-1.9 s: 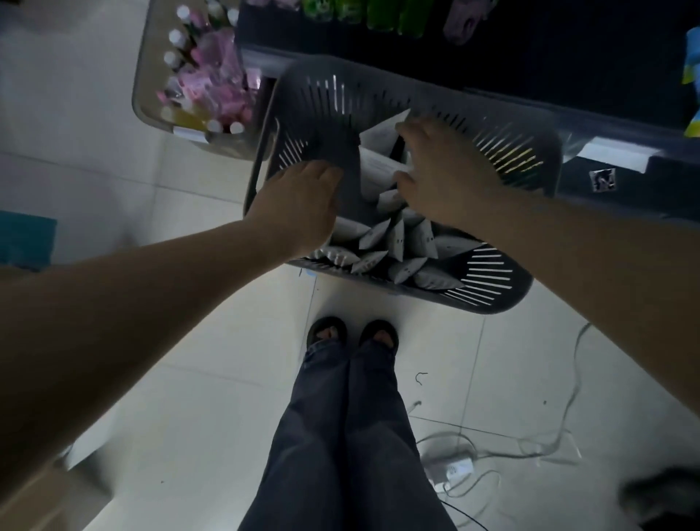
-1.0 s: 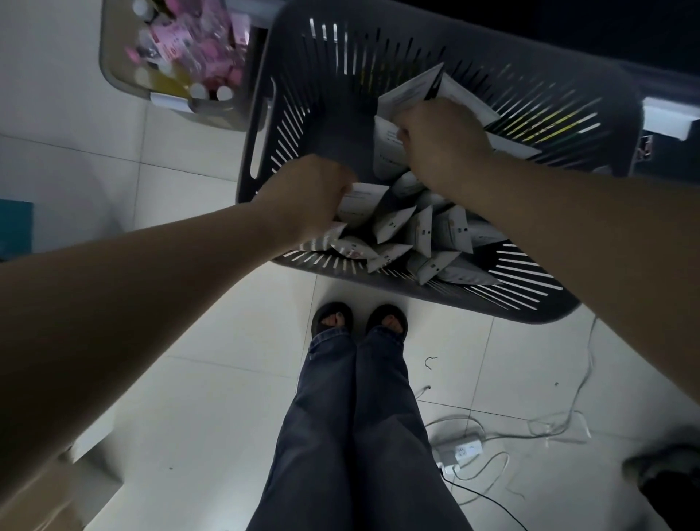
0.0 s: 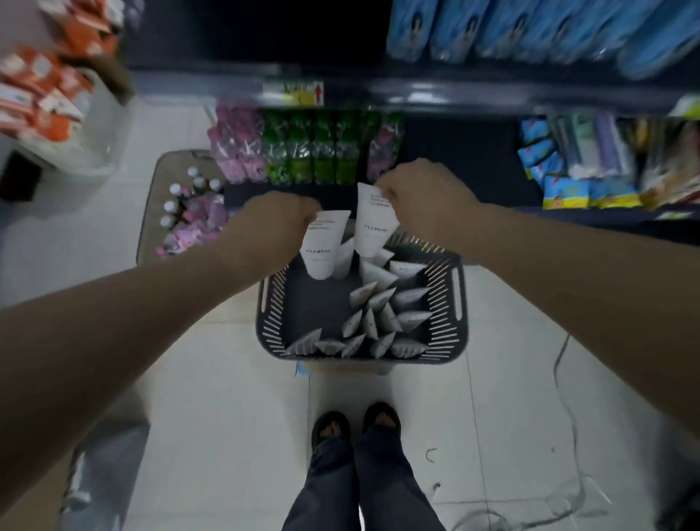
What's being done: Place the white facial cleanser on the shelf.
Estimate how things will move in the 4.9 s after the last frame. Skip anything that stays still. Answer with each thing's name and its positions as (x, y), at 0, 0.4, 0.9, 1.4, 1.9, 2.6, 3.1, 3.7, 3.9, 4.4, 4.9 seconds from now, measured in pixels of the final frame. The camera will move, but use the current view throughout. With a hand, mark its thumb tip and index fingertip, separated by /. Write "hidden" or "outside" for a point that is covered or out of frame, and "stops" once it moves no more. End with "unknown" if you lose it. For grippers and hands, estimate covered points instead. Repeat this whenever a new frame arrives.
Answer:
white FLORAL cleanser tube: (323, 243) (392, 123) outside outside outside outside outside outside outside outside outside
white FLORAL cleanser tube: (374, 219) (490, 129) outside outside outside outside outside outside outside outside outside
left hand: (300, 213)/(310, 217) (387, 25)/(393, 55) unknown
right hand: (406, 193)/(400, 207) (597, 37)/(567, 67) unknown

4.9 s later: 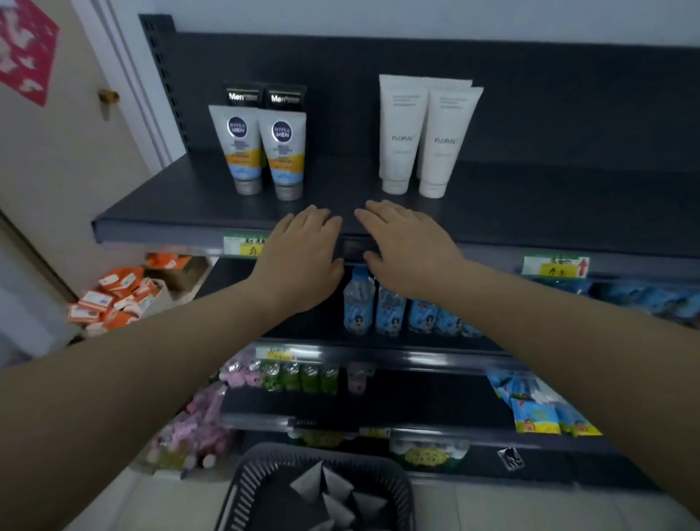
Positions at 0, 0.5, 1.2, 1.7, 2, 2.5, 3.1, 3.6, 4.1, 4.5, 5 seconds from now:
white FLORAL cleanser tube: hidden outside outside outside outside outside outside (252, 494) (285, 427) (331, 366) (410, 224)
white FLORAL cleanser tube: (307, 482) (307, 482) (307, 482) (302, 492) (304, 492) (307, 491) (303, 476) (319, 438) (365, 394) (417, 339) (486, 240)
left hand: (340, 257)/(336, 213) (290, 398)/(278, 352) outside outside outside outside outside/(251, 530) (240, 467)/(255, 464) (272, 365)/(291, 369) (326, 287)/(337, 298) (403, 133)/(410, 152)
right hand: (363, 247)/(357, 200) (328, 374)/(314, 327) (300, 493)/(291, 471) (306, 491)/(298, 481) (309, 485)/(299, 479) (310, 477)/(302, 478) (310, 456)/(305, 459) (321, 409)/(318, 412) (373, 346)/(361, 353) (437, 276)/(421, 286) (531, 149)/(523, 168)

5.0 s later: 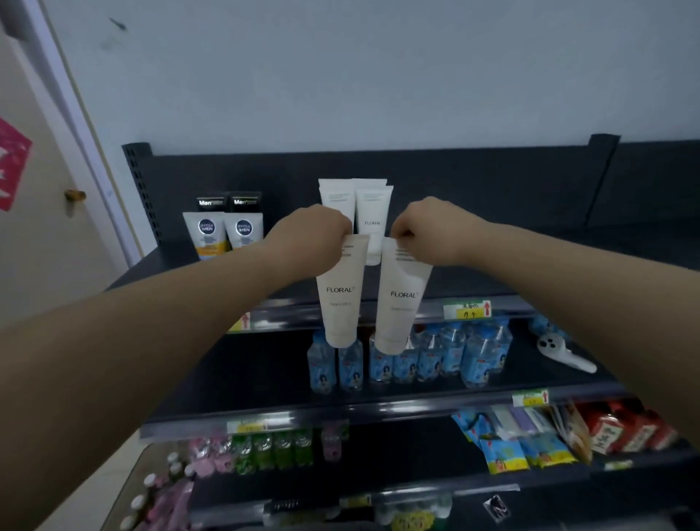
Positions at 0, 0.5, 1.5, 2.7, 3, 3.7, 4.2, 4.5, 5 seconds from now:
white FLORAL cleanser tube: (341, 290) (344, 233) (338, 235) (338, 239) (340, 238) stops
white FLORAL cleanser tube: (401, 294) (399, 233) (382, 233) (377, 239) (376, 237) (383, 233) stops
left hand: (331, 229)/(339, 239) (335, 175)/(341, 184) (330, 188)/(334, 198) (329, 200)/(335, 197) (328, 205)/(335, 186) (308, 275)/(302, 232) (270, 382)/(260, 333) (256, 459)/(249, 410) outside/(254, 512)
right hand: (414, 233)/(414, 245) (409, 174)/(406, 185) (386, 181)/(384, 192) (377, 193)/(376, 201) (372, 191)/(367, 186) (326, 261)/(325, 226) (283, 373)/(276, 324) (275, 441)/(266, 392) outside/(270, 494)

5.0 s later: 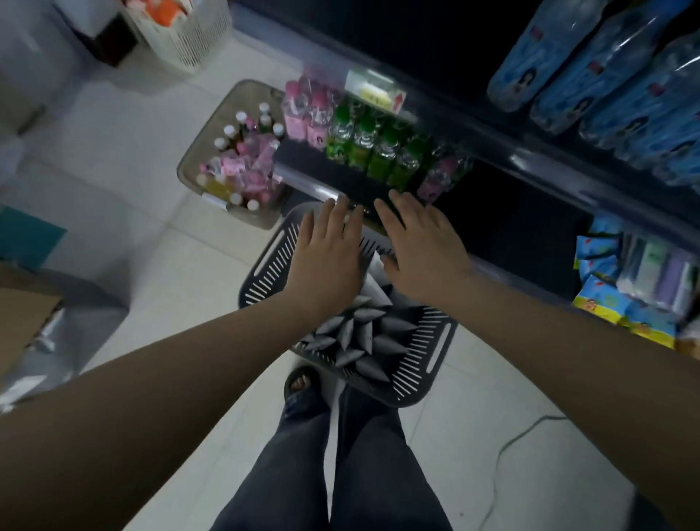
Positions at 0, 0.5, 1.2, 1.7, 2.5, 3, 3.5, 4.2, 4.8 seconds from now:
white FLORAL cleanser tube: (374, 290) (374, 290) (383, 304) (383, 302) (377, 284) (375, 251) (437, 181) outside hidden
white FLORAL cleanser tube: (378, 268) (378, 268) (377, 269) (375, 270) (384, 255) (414, 243) (513, 206) outside hidden
left hand: (359, 247)/(354, 201) (358, 291)/(362, 257) (369, 307)/(376, 297) (364, 299)/(377, 302) (355, 285)/(368, 280) (368, 234)/(374, 232) (431, 119)/(453, 126) unknown
right hand: (381, 250)/(380, 193) (388, 280)/(389, 247) (388, 277)/(384, 258) (392, 274)/(387, 269) (405, 260)/(392, 249) (439, 245)/(431, 237) (585, 168)/(574, 184) unknown

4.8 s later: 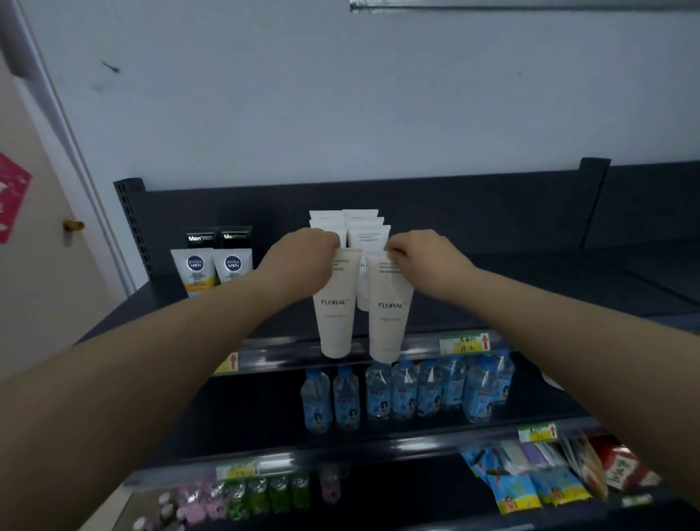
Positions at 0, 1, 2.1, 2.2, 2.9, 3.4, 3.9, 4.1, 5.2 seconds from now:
white FLORAL cleanser tube: (336, 302) (334, 280) (335, 278) stops
white FLORAL cleanser tube: (388, 305) (373, 278) stops
left hand: (322, 245)/(323, 257) (322, 232)/(327, 238) (323, 235)/(325, 242) (324, 235)/(325, 240) (320, 251)/(323, 218) (256, 302)/(249, 261) (185, 439)/(172, 390) (175, 494)/(158, 446) outside
right hand: (393, 247)/(387, 260) (379, 228)/(375, 241) (369, 231)/(368, 241) (368, 232)/(366, 239) (339, 249)/(335, 213) (274, 303)/(273, 251) (196, 432)/(188, 372) (189, 492)/(178, 433) outside

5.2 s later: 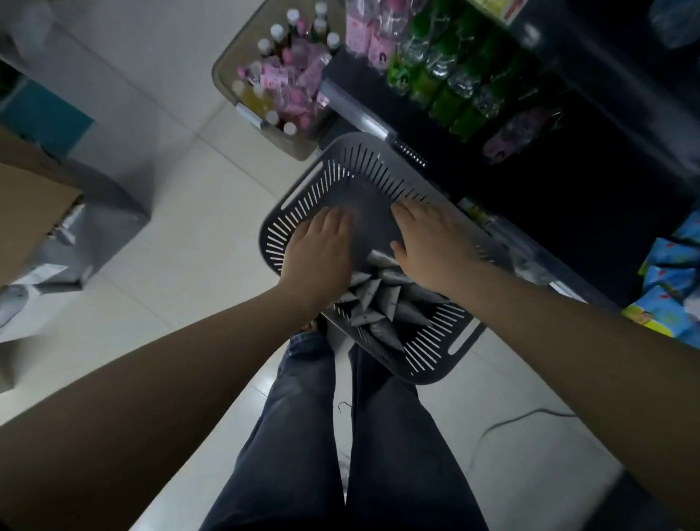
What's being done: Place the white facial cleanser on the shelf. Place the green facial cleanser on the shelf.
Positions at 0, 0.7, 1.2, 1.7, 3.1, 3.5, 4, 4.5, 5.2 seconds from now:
cleanser tube with green leaf print: (358, 278) (362, 273) (360, 268) (365, 251) outside hidden hidden hidden hidden
cleanser tube with green seaweed print: (381, 258) (378, 256) (383, 254) (395, 237) outside hidden hidden hidden hidden
left hand: (340, 248)/(343, 209) (361, 272)/(355, 271) (346, 271)/(352, 268) (344, 260)/(353, 253) outside unknown
right hand: (392, 240)/(395, 199) (387, 255)/(391, 259) (401, 251)/(397, 254) (408, 227)/(409, 234) outside unknown

